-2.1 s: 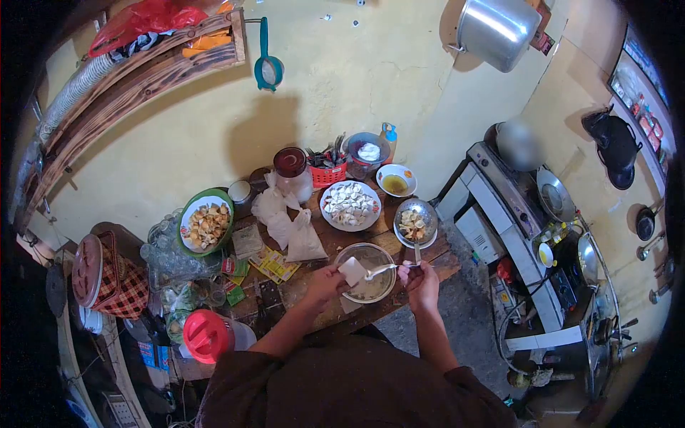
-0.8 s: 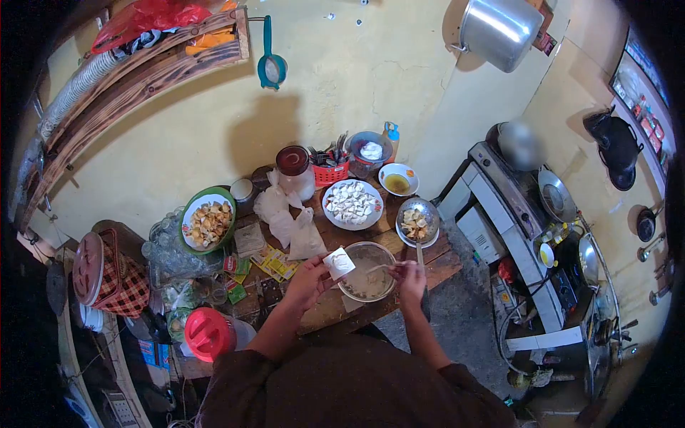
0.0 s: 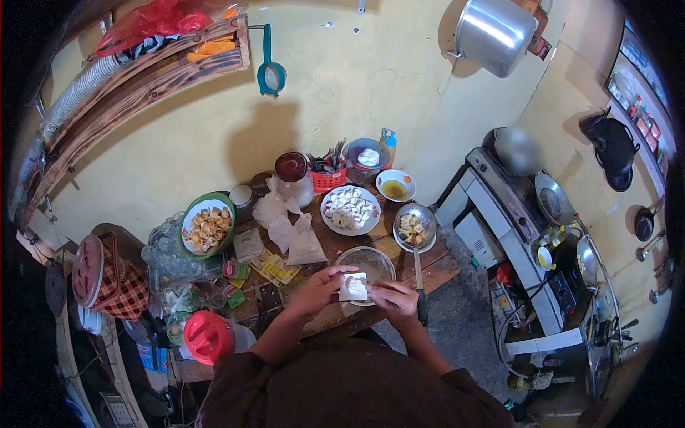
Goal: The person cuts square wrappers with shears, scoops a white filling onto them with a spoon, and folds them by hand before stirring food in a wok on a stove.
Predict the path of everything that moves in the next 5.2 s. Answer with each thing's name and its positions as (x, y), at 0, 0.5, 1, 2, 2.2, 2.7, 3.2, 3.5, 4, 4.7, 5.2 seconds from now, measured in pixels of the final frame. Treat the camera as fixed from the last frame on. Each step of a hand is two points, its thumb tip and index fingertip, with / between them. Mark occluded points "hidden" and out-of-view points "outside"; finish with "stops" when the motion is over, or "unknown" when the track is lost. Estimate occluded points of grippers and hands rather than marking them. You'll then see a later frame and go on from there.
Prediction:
metal spoon: hidden hidden hidden hidden hidden (356, 282) (355, 283) (354, 282) (365, 276) (389, 264) (362, 287)
square dumpling wrapper: (353, 287) (372, 286) (368, 297) (374, 295) (373, 284) (359, 247) (340, 200) hidden hidden hidden hidden
left hand: (345, 278)/(356, 271) (355, 300)/(359, 286) (355, 307)/(360, 298) (367, 297)/(354, 281) (366, 285)/(356, 269) (358, 247)/(352, 237) (342, 201)/(340, 198) (339, 216)/(337, 212) (326, 281)/(328, 274) (329, 281)/(327, 278) (322, 267)/(325, 268)
right hand: (371, 296)/(371, 287) (388, 293)/(390, 287) (384, 310)/(385, 302) (382, 299)/(389, 287) (380, 286)/(387, 275) (372, 273)/(380, 258) (361, 288)/(364, 273) (362, 289)/(357, 277) (369, 283)/(363, 278) (397, 274)/(395, 269) (364, 289)/(363, 285)

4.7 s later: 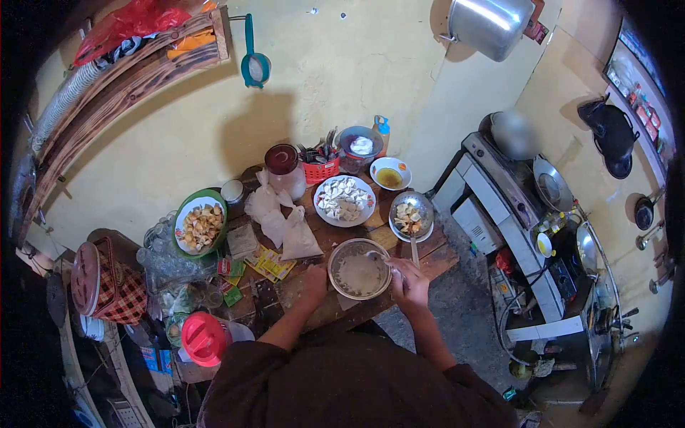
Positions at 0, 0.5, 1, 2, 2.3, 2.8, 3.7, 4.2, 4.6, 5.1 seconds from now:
metal spoon: (383, 259) (358, 281) (368, 280) (371, 262) (377, 268) (383, 281) (379, 278) (374, 287) (376, 287) (381, 286)
square dumpling wrapper: hidden (323, 260) (326, 264) (340, 266) (354, 271) (358, 284) (354, 276) (355, 280) (352, 285) (349, 288)
left hand: (324, 275)/(322, 272) (317, 261)/(320, 263) (322, 264)/(325, 267) (331, 262)/(335, 256) (343, 268)/(352, 257) (348, 280)/(357, 267) (339, 275)/(342, 261) (339, 281)/(345, 263) (340, 284)/(345, 268) (337, 286)/(342, 270)
right hand: (393, 269)/(390, 264) (360, 283)/(359, 279) (375, 275)/(372, 277) (404, 265)/(400, 265) (403, 269)/(401, 268) (403, 274)/(402, 270) (400, 273)/(403, 272) (400, 274)/(407, 270) (400, 270)/(405, 265) (404, 266)/(412, 260)

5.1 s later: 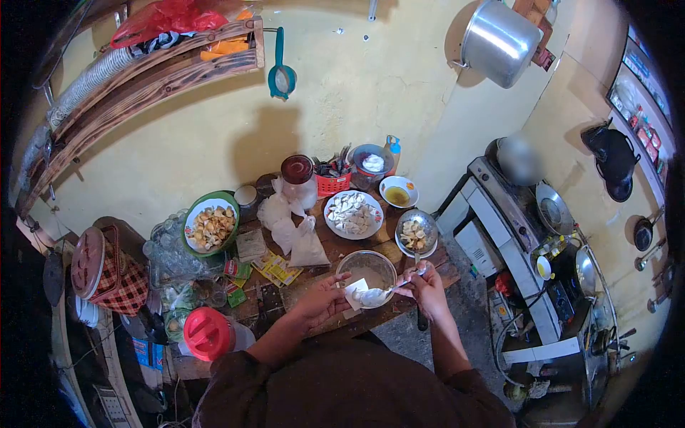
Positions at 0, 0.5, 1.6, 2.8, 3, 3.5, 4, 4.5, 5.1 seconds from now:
metal spoon: (387, 291) (396, 270) (358, 305) stops
square dumpling wrapper: (356, 293) (351, 290) (369, 288) (370, 298) (370, 298) (371, 295) (374, 283) (367, 248) (369, 207)
left hand: (346, 290)/(351, 275) (340, 287)/(341, 270) (350, 294)/(349, 263) (359, 303)/(360, 297) (360, 302)/(360, 297) (364, 296)/(357, 287) (369, 283)/(368, 268) (365, 248)/(362, 239) (371, 211)/(370, 209)
right hand: (410, 274)/(418, 269) (413, 264)/(417, 265) (385, 294)/(385, 288) (379, 305)/(382, 299) (379, 303)/(384, 298) (378, 297)/(389, 292) (379, 286)/(389, 280) (383, 273)/(391, 266) (372, 287)/(375, 280)

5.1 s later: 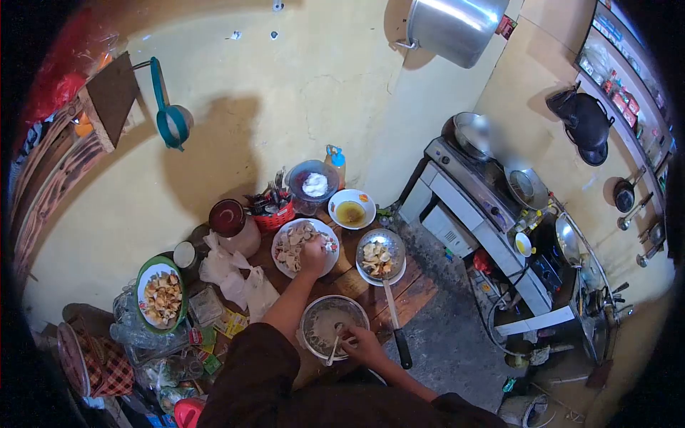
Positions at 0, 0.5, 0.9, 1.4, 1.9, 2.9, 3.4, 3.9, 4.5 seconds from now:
metal spoon: (335, 346) (334, 343) (350, 319) (364, 316) (341, 335) (327, 333) (328, 325) (349, 321) (356, 317)
square dumpling wrapper: hidden hidden hidden hidden (302, 338) (307, 320) (312, 319) (301, 320) (330, 348)
left hand: (323, 245)/(321, 243) (291, 320)/(287, 314) (302, 342)/(298, 332) (301, 337)/(298, 333) (284, 327)/(281, 325) (302, 326)/(306, 317) (306, 322)/(309, 311) (296, 324)/(301, 317) (319, 358)/(322, 342)
right hand: (341, 344)/(344, 333) (339, 350)/(331, 346) (351, 337)/(345, 333) (375, 346)/(372, 343) (345, 354)/(344, 350) (334, 348)/(334, 347) (334, 339)/(334, 337) (365, 326)/(356, 329) (387, 334)/(384, 331)

